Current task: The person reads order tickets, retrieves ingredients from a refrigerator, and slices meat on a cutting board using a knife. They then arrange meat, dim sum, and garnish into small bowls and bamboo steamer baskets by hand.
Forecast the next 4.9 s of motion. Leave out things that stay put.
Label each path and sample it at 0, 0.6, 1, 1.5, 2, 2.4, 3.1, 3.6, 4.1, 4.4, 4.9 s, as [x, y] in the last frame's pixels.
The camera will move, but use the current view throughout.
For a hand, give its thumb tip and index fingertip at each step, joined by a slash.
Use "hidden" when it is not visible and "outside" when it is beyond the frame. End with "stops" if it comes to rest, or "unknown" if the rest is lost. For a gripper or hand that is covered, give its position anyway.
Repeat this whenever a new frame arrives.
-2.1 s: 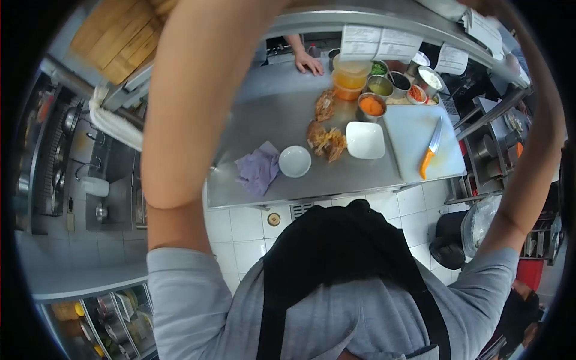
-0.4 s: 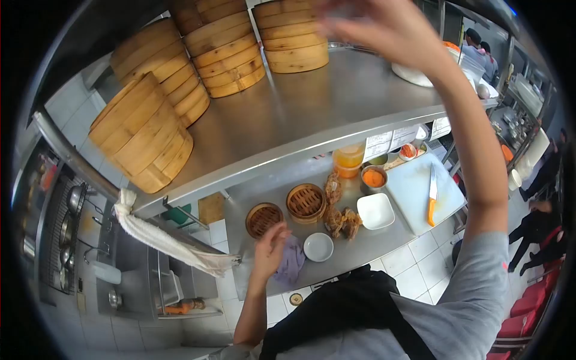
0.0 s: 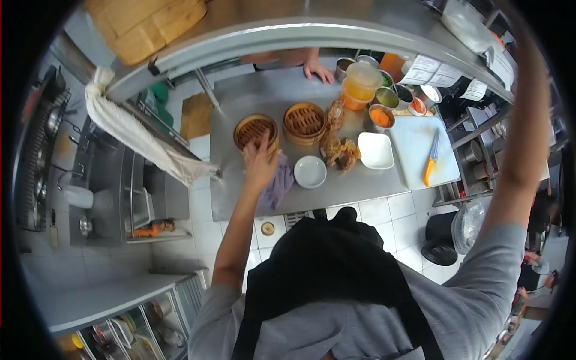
bamboo steamer basket: hidden [281, 114] [274, 101] stops
purple cloth: [277, 183] [256, 179] [257, 178] [252, 186] stops
orange-handled knife: [432, 158] [432, 158] [432, 158] [434, 158] [431, 155] [447, 171] [437, 172] [424, 174] [429, 158] [439, 161] [439, 160]
bagged portion of marinated meat: [331, 149] [331, 149] [331, 149] [343, 148] [359, 143] [435, 154] [442, 162] [439, 163] [457, 157] stops
bagged portion of marinated meat: [348, 156] [348, 156] [348, 156] [348, 156] [348, 156] [348, 156] [348, 156] [348, 156] [354, 152] [350, 161] [429, 153]
left hand: [282, 148]/[270, 129] [296, 161]/[285, 147] [270, 183]/[267, 173] [339, 146]/[340, 142] [362, 144]/[361, 136] [430, 153]/[432, 147] [437, 157]/[437, 153] [431, 149]/[430, 145] [358, 148]/[360, 138] [352, 155]/[351, 146] [423, 145]/[424, 140]

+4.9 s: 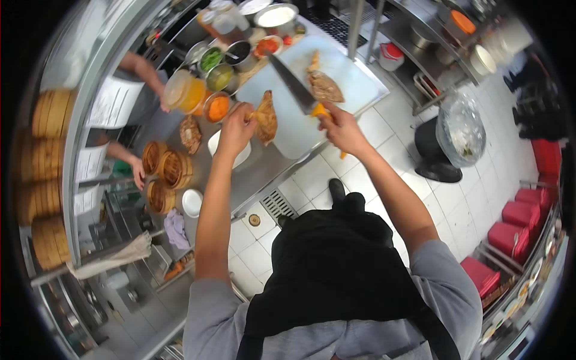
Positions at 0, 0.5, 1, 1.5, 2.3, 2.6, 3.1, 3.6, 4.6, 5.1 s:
orange-handled knife: [308, 103] [324, 137] [303, 137] [301, 135] [311, 115] [295, 113] [307, 149] [340, 109] [344, 69] [333, 81]
bagged portion of marinated meat: [265, 119] [288, 103] [294, 94] [309, 85] stops
bagged portion of marinated meat: [190, 134] [190, 134] [190, 134] [190, 134] [194, 146] [257, 119] [291, 116] [282, 123] [285, 128] [282, 133]
left hand: [252, 116]/[252, 108] [287, 92]/[287, 89] [280, 83]/[278, 80] [189, 129]/[180, 129] [194, 140]/[191, 135] [244, 115]/[241, 107] [276, 110]/[275, 105] [254, 119]/[252, 114] [264, 128]/[259, 132] [258, 134]/[252, 137]
right hand: [322, 113]/[321, 101] [332, 143]/[328, 143] [312, 146]/[309, 139] [319, 148]/[319, 133] [325, 126]/[323, 113] [311, 124]/[308, 112] [317, 155]/[314, 150] [353, 126]/[347, 107] [356, 91]/[348, 74] [297, 139]/[285, 115]

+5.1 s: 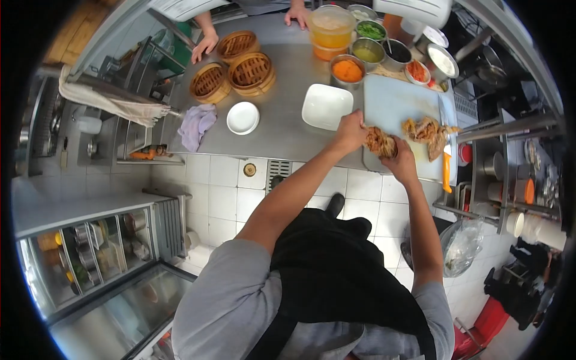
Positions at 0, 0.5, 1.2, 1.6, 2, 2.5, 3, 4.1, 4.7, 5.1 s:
bamboo steamer basket: [251, 74] [251, 74] [251, 74] [251, 74] [251, 74] [251, 74] [251, 74] [251, 74] [251, 74] [251, 101]
bagged portion of marinated meat: [380, 142] [269, 119] [272, 114] [272, 119] [275, 122] [270, 128] [271, 127] [272, 131] [275, 136] [260, 95]
small round white dish: [243, 118] [243, 118] [242, 119] [209, 88] [199, 80] stops
small round white dish: hidden hidden hidden [232, 116] [234, 116] [236, 119] [233, 117] [243, 71] [243, 71] [247, 100]
small round white dish: hidden hidden hidden hidden hidden hidden [245, 127] [226, 63] [237, 46] [241, 61]
left hand: [364, 125]/[358, 122] [260, 87]/[262, 85] [233, 112]/[230, 111] [199, 88]/[197, 89] [233, 110]/[231, 106] [234, 112]/[233, 110] [232, 107]/[231, 105] [217, 62]/[218, 65] [257, 61]/[257, 46] [241, 65]/[252, 63]
right hand: [384, 157]/[392, 133] [297, 122]/[277, 107] [290, 119]/[282, 100] [288, 126]/[284, 109] [289, 132]/[292, 110] [284, 138]/[288, 113] [284, 138]/[288, 114] [285, 143]/[289, 116] [284, 145]/[293, 120] [274, 107]/[281, 83]

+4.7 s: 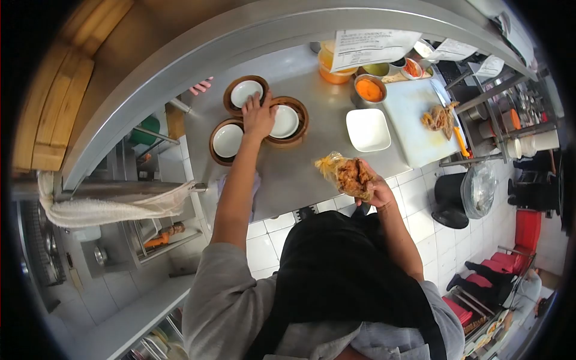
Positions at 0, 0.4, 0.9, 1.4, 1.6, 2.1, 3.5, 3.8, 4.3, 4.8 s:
bamboo steamer basket: [285, 121] [306, 150] stops
bagged portion of marinated meat: [434, 118] [434, 118] [434, 118] [434, 118] [434, 118] [434, 118] [425, 112] [362, 118] [263, 107] [265, 106]
bagged portion of marinated meat: [352, 176] [331, 143] [302, 151] stops
small round white dish: [283, 121] [303, 150] stops
small round white dish: [246, 94] [268, 111] stops
left hand: [277, 104]/[268, 89] [283, 114]/[286, 109] [282, 149]/[278, 140] [284, 140]/[285, 137] [277, 136]/[279, 126] [361, 131]/[364, 117] [424, 120]/[416, 105] [361, 127]/[350, 108] [249, 114]/[247, 104] [241, 107]/[242, 101]
right hand: [370, 182]/[354, 155] [351, 151]/[339, 124] [329, 160]/[319, 139] [330, 149]/[326, 147] [333, 143]/[329, 140] [352, 136]/[356, 129] [431, 119]/[422, 105] [374, 118]/[367, 106] [282, 99]/[276, 91] [282, 94]/[279, 93]

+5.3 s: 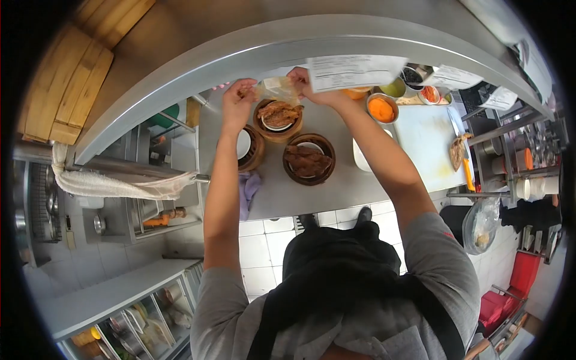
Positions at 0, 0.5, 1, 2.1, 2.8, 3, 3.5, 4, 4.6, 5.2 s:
bagged portion of marinated meat: [457, 152] [457, 152] [446, 153] [239, 144] stops
small bowl of red pepper strips: [430, 94] [430, 94] [430, 94] [430, 94] [430, 94] [430, 94] [430, 94] [430, 94] [430, 97] [420, 104]
left hand: [254, 87]/[258, 80] [421, 123]/[418, 117] [459, 139]/[448, 128] [221, 136]/[225, 132] [214, 141]/[215, 138] [208, 141]/[208, 138] [229, 116]/[230, 113] [374, 147]/[375, 139] [416, 91]/[418, 100] [433, 97]/[432, 103]
right hand: [292, 80]/[290, 79] [461, 187]/[461, 180] [463, 193]/[466, 187] [264, 138]/[256, 129] [256, 129]/[252, 129] [253, 121]/[251, 121] [243, 118]/[246, 108] [496, 204]/[498, 201] [442, 105]/[440, 104] [434, 100]/[433, 100]

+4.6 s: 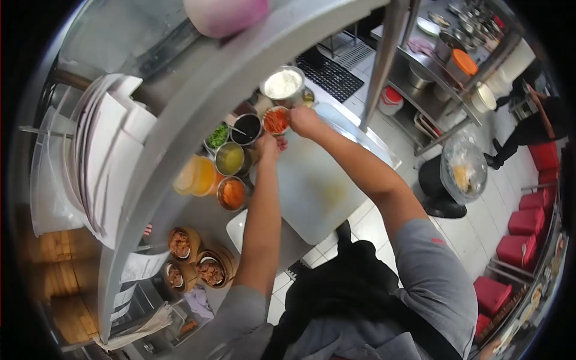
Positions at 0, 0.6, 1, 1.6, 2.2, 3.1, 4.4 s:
small bowl of red pepper strips: [276, 121] [259, 151] [247, 174] [183, 278] [188, 284] [183, 281] [178, 306]
left hand: [265, 125]/[276, 129] [273, 123]/[279, 128] [241, 181]/[248, 186] [182, 281]/[190, 283] [185, 286]/[191, 287] [182, 283]/[189, 285] [179, 309]/[186, 310]
right hand: [293, 118]/[294, 116] [290, 112]/[292, 112] [261, 171]/[267, 161] [189, 273]/[189, 267] [193, 280]/[187, 276] [175, 266]/[176, 262] [165, 277]/[165, 274]

